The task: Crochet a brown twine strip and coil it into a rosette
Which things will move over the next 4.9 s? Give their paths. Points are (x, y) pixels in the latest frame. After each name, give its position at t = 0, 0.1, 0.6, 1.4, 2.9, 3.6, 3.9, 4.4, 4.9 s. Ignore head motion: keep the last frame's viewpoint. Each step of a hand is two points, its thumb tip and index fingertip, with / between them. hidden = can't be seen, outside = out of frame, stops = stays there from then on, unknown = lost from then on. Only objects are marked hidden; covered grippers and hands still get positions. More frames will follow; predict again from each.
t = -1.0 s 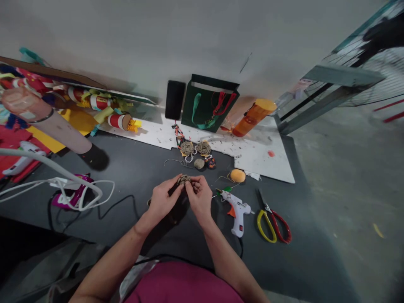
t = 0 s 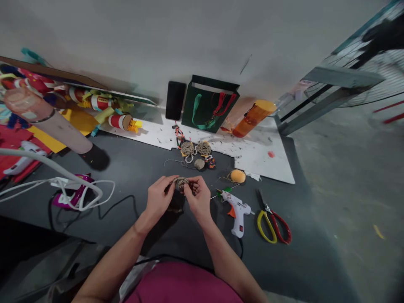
left hand: (173, 182)/(179, 178) (174, 182)/(180, 179) (181, 188)/(184, 176) (178, 184)/(183, 179) (179, 186)/(185, 176) (182, 187)/(185, 178) (179, 187)/(184, 182) (178, 186)/(181, 187) (177, 184)/(179, 189)

